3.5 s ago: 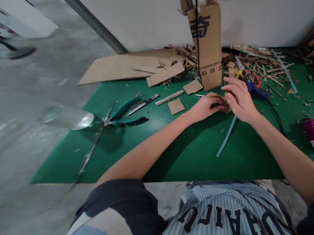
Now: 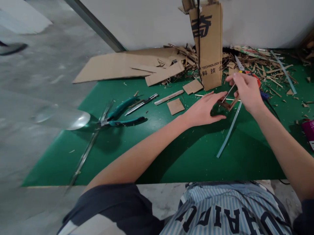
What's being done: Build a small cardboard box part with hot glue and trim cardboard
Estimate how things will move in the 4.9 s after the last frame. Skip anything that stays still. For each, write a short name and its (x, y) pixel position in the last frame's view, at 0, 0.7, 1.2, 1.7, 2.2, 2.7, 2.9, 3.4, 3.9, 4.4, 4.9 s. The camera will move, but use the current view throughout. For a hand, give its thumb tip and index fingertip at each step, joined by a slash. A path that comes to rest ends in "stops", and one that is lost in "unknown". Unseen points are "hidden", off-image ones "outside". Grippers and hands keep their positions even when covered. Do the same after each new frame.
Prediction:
U-shaped cardboard bracket: (229, 99) (232, 100) (227, 97) (226, 99) (227, 103) (227, 104) stops
short metal rod: (228, 94) (230, 101) hidden hidden hidden hidden hidden hidden hidden hidden hidden
left hand: (226, 116)/(229, 97) (230, 119)/(233, 112) (224, 103)/(228, 104) (226, 105)/(227, 110) (226, 109)/(226, 108) (223, 108)/(226, 107) (223, 108)/(227, 107) (223, 108)/(225, 108) (223, 108)/(225, 109) (223, 110)/(224, 109) (222, 110)/(224, 107)
right hand: (234, 75)/(224, 84) (236, 79)/(219, 88) (217, 92)/(212, 88) (220, 95)/(216, 93) (221, 96)/(218, 95) (221, 97)/(218, 96) (221, 97)/(218, 96) (221, 97)/(218, 95) (221, 98)/(218, 94) (219, 98)/(217, 95) (218, 100)/(216, 97)

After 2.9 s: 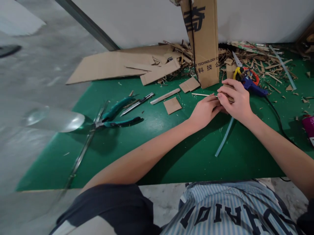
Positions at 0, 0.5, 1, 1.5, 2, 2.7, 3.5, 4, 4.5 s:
U-shaped cardboard bracket: (225, 101) (225, 101) (225, 102) (224, 102) (223, 102) (220, 104) (207, 87) (204, 91) (214, 87)
short metal rod: hidden hidden hidden hidden hidden hidden (210, 83) (208, 91) hidden
left hand: (221, 106)/(225, 105) (221, 106)/(223, 106) (221, 106)/(223, 106) (221, 108)/(222, 107) (220, 107)/(222, 104) (219, 107)/(221, 105) (208, 88)/(203, 77) unknown
right hand: (218, 95)/(216, 94) (218, 94)/(215, 92) (218, 95)/(215, 91) (216, 95)/(214, 92) (215, 98)/(213, 95) (217, 96)/(213, 91) (223, 91)/(222, 89) (213, 99)/(216, 108) (219, 102)/(223, 95)

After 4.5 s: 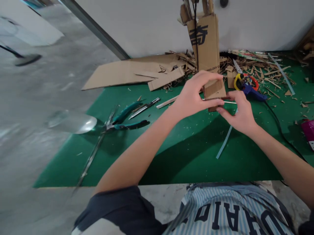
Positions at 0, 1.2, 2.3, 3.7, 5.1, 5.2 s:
U-shaped cardboard bracket: (215, 93) (217, 102) (222, 82) (220, 105) stops
short metal rod: hidden hidden (226, 87) (225, 93) (221, 91) (222, 91)
left hand: (224, 105)/(222, 78) (227, 106)/(225, 89) (218, 90)/(219, 78) (228, 101)/(227, 89) (224, 94)/(225, 90) (226, 95)/(225, 92)
right hand: (219, 107)/(223, 100) (220, 104)/(223, 110) (234, 90)/(230, 95) (219, 102)/(225, 106) (224, 102)/(221, 104) (224, 102)/(223, 103)

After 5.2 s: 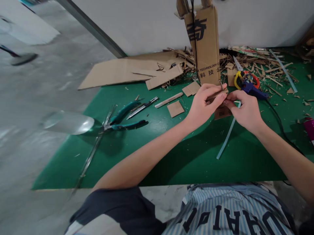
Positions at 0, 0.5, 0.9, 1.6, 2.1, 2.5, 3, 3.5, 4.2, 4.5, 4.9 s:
U-shaped cardboard bracket: (220, 104) (220, 106) (209, 118) (206, 119) (210, 124) (207, 122) (209, 122) (208, 120) (209, 119) (210, 122) (211, 120)
short metal rod: (223, 89) (224, 88) (220, 116) (219, 114) (221, 120) (217, 118) (219, 116) (220, 112) (223, 107) (226, 108) (225, 106)
left hand: (227, 94)/(226, 90) (228, 94)/(228, 89) (228, 112)/(226, 97) (228, 111)/(222, 108) (227, 116)/(219, 116) (225, 114)/(217, 113) (229, 114)/(216, 112) (228, 107)/(212, 108) (230, 106)/(217, 106) (231, 112)/(217, 112) (229, 108)/(224, 107)
right hand: (225, 101)/(224, 102) (224, 100)/(228, 100) (227, 98)/(222, 97) (228, 98)/(224, 96) (221, 103)/(225, 105) (222, 101)/(219, 102) (222, 102)/(225, 106) (224, 100)/(223, 103) (225, 98)/(221, 99) (224, 97)/(231, 103) (226, 98)/(222, 95)

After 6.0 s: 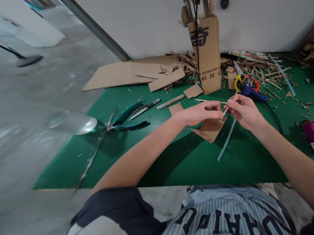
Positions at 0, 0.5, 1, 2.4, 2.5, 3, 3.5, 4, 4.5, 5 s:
U-shaped cardboard bracket: (210, 127) (210, 135) (198, 72) (184, 67) (186, 70) (193, 83) (179, 101) (178, 98) (180, 100) (184, 103)
short metal rod: (229, 106) (242, 96) hidden (219, 102) stops
thin wooden stick: (216, 102) (216, 102) (216, 102) (216, 89) (220, 78) (224, 76) (216, 91) (219, 93) (218, 98) (215, 101)
left hand: (228, 115)/(216, 116) (229, 133)/(224, 128) (175, 53)/(185, 55) (164, 51)/(188, 61) (165, 52)/(186, 61) (184, 67)/(191, 65) (186, 68)/(191, 90) (194, 77)/(193, 93) (198, 87)/(198, 94) (199, 90)/(199, 97)
right hand: (227, 102)/(232, 105) (241, 85)/(245, 95) (229, 103)/(222, 93) (227, 99)/(221, 96) (230, 94)/(227, 93) (241, 91)/(235, 90) (238, 95)/(233, 96) (238, 96)/(234, 98) (229, 100)/(230, 104) (229, 104)/(229, 109)

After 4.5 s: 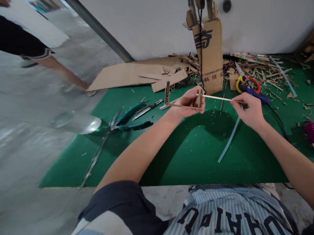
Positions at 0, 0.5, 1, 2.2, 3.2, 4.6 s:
U-shaped cardboard bracket: (183, 101) (186, 104) (193, 108) (205, 113) (216, 99) (216, 95)
thin wooden stick: (221, 99) (218, 102) (223, 104) (217, 109) (224, 94) (225, 96)
left hand: (201, 88)/(200, 95) (202, 91)/(201, 97) (207, 98)/(204, 104) (220, 105)/(220, 109) (192, 67)/(208, 74) (208, 89)/(209, 77)
right hand: (231, 101)/(232, 105) (231, 105)/(231, 110) (231, 105)/(231, 108) (224, 117)/(226, 113) (237, 98)/(235, 101) (235, 99)/(233, 101)

